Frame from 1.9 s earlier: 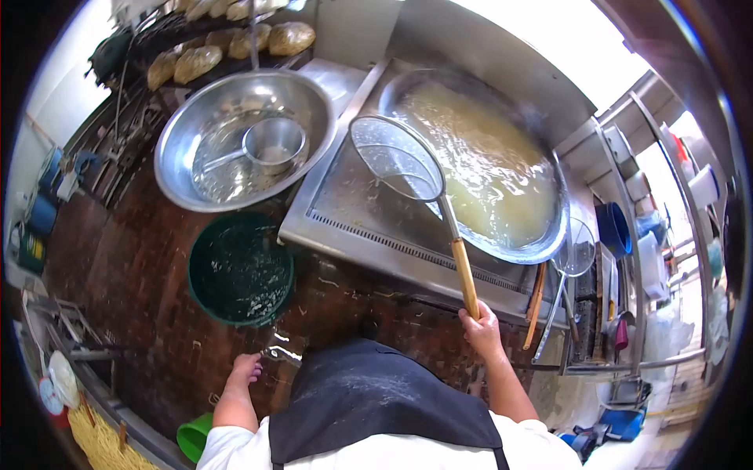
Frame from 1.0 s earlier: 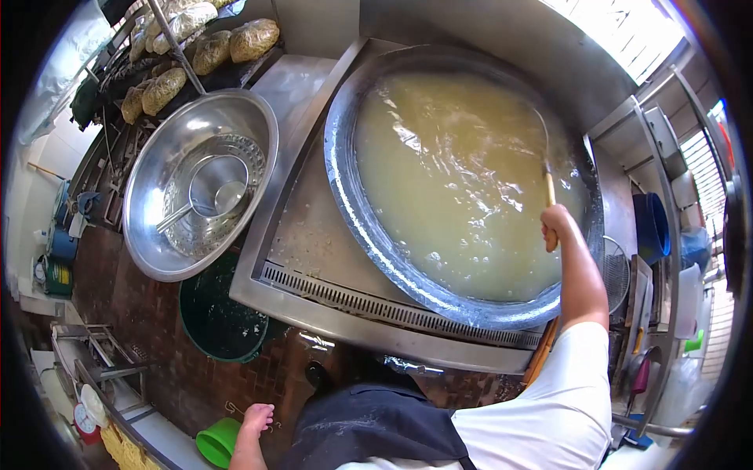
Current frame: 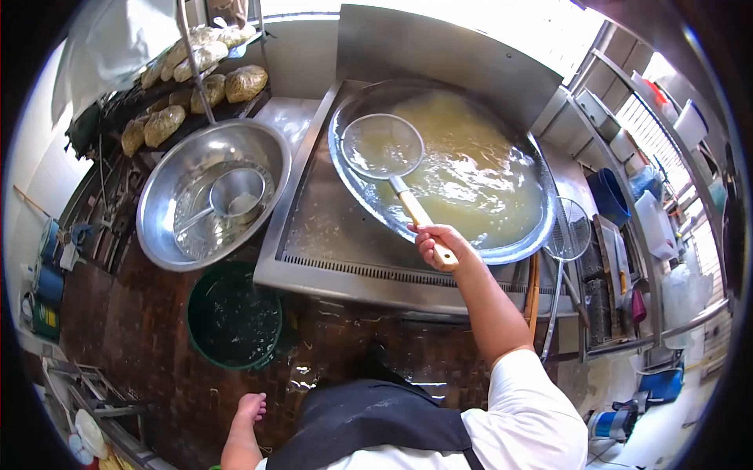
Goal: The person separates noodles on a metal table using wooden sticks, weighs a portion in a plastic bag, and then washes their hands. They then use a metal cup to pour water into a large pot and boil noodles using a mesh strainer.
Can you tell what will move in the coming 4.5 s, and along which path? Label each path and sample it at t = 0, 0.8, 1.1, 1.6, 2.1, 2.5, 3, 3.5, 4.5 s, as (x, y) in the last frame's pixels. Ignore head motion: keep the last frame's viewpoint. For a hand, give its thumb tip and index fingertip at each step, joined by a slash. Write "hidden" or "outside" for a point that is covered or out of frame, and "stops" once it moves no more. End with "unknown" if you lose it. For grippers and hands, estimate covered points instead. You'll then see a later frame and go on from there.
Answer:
mesh strainer with wooden handle: (395, 181) (402, 242) (403, 232) (541, 164) (500, 194) (462, 220) (429, 233) (407, 249) (416, 217)
left hand: (265, 396)/(265, 399) (260, 393)/(262, 398) (269, 402)/(270, 408) (276, 373)/(276, 375) (294, 391)/(295, 395) (289, 384)/(290, 387) (269, 413)/(270, 416) (269, 393)/(270, 399) (270, 391)/(270, 394)
right hand: (421, 229)/(412, 228) (436, 359)/(443, 339) (444, 339)/(449, 322) (533, 223)/(537, 225) (511, 236)/(513, 237) (486, 260)/(484, 260) (475, 309)/(465, 305) (435, 354)/(442, 340) (452, 323)/(453, 320)

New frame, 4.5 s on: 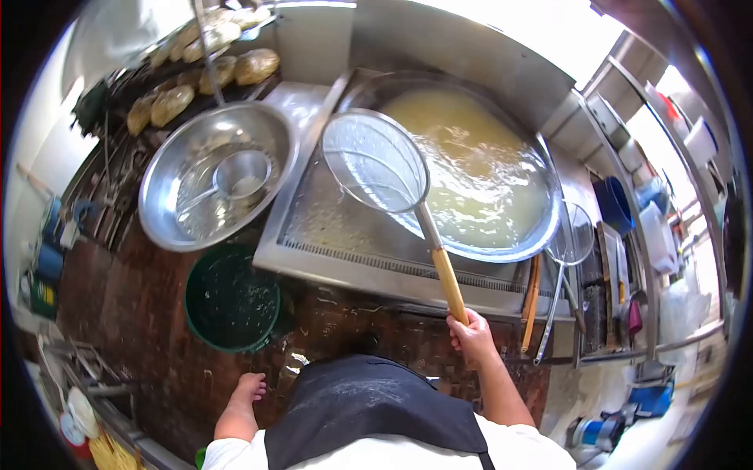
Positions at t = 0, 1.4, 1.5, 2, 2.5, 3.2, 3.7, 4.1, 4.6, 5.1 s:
mesh strainer with wooden handle: (421, 209) (444, 175) (437, 183) (407, 212) (397, 236) (472, 172) (538, 179) (490, 205) (434, 225) (416, 245)
left hand: (264, 375)/(264, 379) (285, 361)/(286, 364) (280, 370)/(281, 373) (240, 361)/(241, 365) (251, 364)/(251, 367) (251, 361)/(251, 364) (267, 348)/(268, 352) (273, 371)/(274, 376) (249, 371)/(250, 374) (246, 374)/(247, 377)
right hand: (450, 318)/(451, 315) (466, 209)/(466, 210) (463, 221)/(460, 221) (439, 298)/(432, 290) (413, 356)/(424, 339) (474, 290)/(480, 285) (541, 231)/(539, 236) (504, 250)/(507, 251) (471, 287)/(464, 287) (408, 359)/(415, 348)

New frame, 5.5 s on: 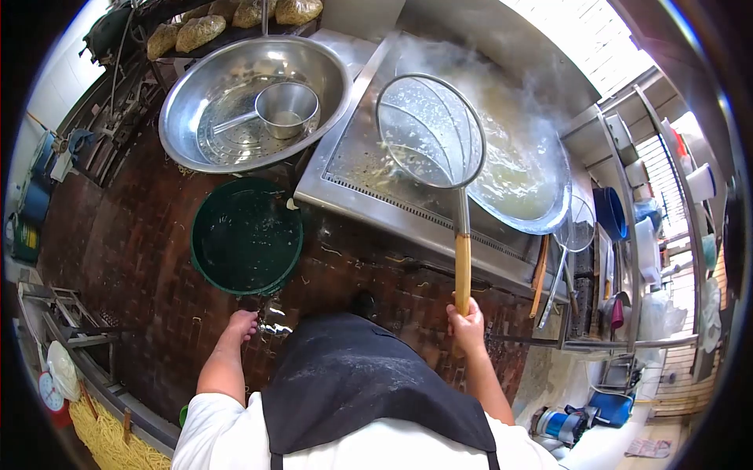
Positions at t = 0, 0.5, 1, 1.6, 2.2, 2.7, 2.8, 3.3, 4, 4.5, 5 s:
mesh strainer with wooden handle: (459, 192) (473, 163) (583, 157) (513, 119) (477, 136) (472, 171) (471, 178) (457, 192) (565, 156) (541, 159) (506, 151)
left hand: (257, 314)/(257, 318) (258, 324)/(257, 329) (288, 269)/(286, 273) (305, 314)/(304, 318) (296, 289)/(295, 300) (266, 324)/(266, 330) (265, 325)/(263, 330) (264, 296)/(263, 299) (298, 259)/(297, 263) (297, 325)/(296, 330) (301, 291)/(299, 295)
right hand: (448, 305)/(451, 298) (474, 274)/(477, 271) (565, 201)/(566, 201) (521, 151)/(522, 154) (496, 179)/(492, 179) (488, 264)/(483, 259) (475, 283)/(475, 274) (469, 305)/(476, 297) (545, 217)/(546, 218) (541, 192)/(538, 195) (509, 194)/(513, 196)

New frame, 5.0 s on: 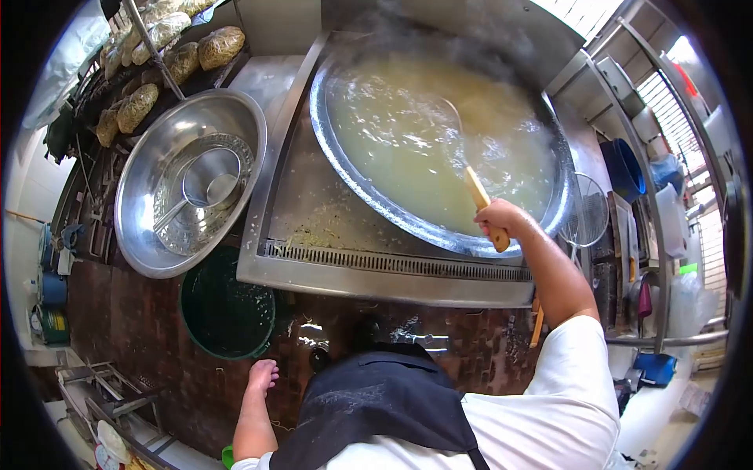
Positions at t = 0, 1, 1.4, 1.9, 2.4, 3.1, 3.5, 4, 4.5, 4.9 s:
mesh strainer with wooden handle: (464, 162) (416, 258) (400, 243) (398, 236) (485, 170) (523, 164) (479, 211) (419, 242) (408, 248) (395, 259)
left hand: (273, 363)/(275, 363) (256, 365)/(257, 366) (252, 375)/(254, 377) (255, 370)/(256, 372) (265, 353)/(266, 353) (282, 396)/(285, 398) (278, 380)/(281, 381) (259, 388)/(262, 389) (253, 378)/(255, 378) (253, 387)/(256, 390)
right hand: (477, 220)/(482, 222) (418, 383)/(425, 368) (419, 375)/(429, 360) (435, 362)/(443, 351) (491, 300)/(493, 296) (537, 214)/(541, 218) (505, 257)/(507, 257) (462, 333)/(453, 322) (409, 373)/(416, 359) (412, 383)/(417, 371)

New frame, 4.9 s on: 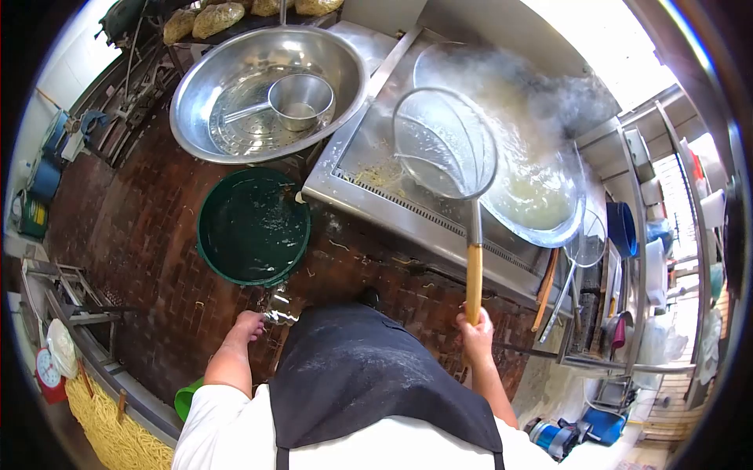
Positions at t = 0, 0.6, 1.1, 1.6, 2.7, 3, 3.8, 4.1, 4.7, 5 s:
mesh strainer with wooden handle: (474, 202) (529, 170) (595, 175) (530, 129) (479, 182) (478, 181) (490, 179) (541, 167) (561, 163) (533, 161)
left hand: (263, 314)/(263, 319) (277, 294)/(275, 297) (299, 284)/(298, 288) (311, 298)/(310, 301) (278, 273)/(277, 278) (270, 278)/(268, 284) (278, 267)/(276, 272) (302, 250)/(300, 254) (291, 329)/(289, 334) (309, 297)/(308, 299)
right hand: (461, 316)/(465, 307) (507, 281)/(509, 279) (582, 215)/(579, 216) (532, 163)/(533, 166) (455, 290)/(459, 281) (448, 302)/(456, 292) (482, 296)/(486, 288) (522, 266)/(523, 262) (561, 203)/(558, 204) (536, 200)/(539, 202)

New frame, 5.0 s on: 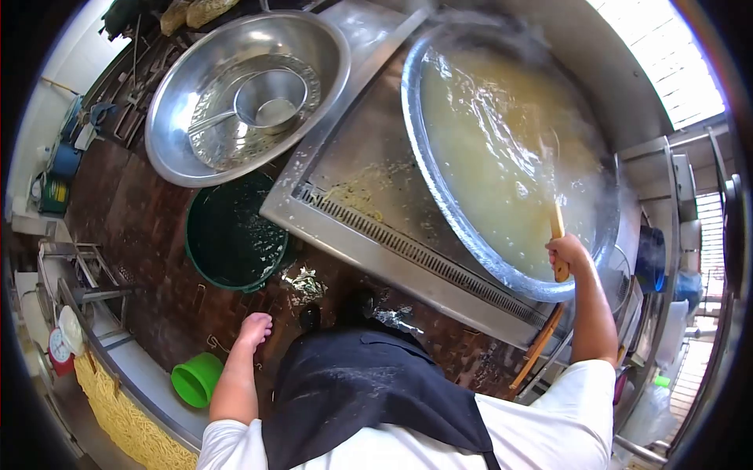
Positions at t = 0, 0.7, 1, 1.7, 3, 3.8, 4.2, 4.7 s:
mesh strainer with wooden handle: (554, 193) (477, 251) (469, 276) (450, 277) (410, 230) (468, 236) (610, 232) (602, 199)
left hand: (269, 319)/(271, 319) (388, 330)/(395, 331) (452, 368)/(445, 371) (416, 397)/(418, 393) (424, 377)/(420, 369) (303, 309)/(301, 304) (253, 296)/(251, 297) (263, 312)/(262, 316)
right hand: (548, 246)/(551, 250) (463, 349)/(458, 333) (413, 379)/(414, 377) (365, 412)/(371, 398) (407, 408)/(411, 390) (428, 386)/(432, 385) (536, 328)/(533, 333) (582, 254)/(577, 255)

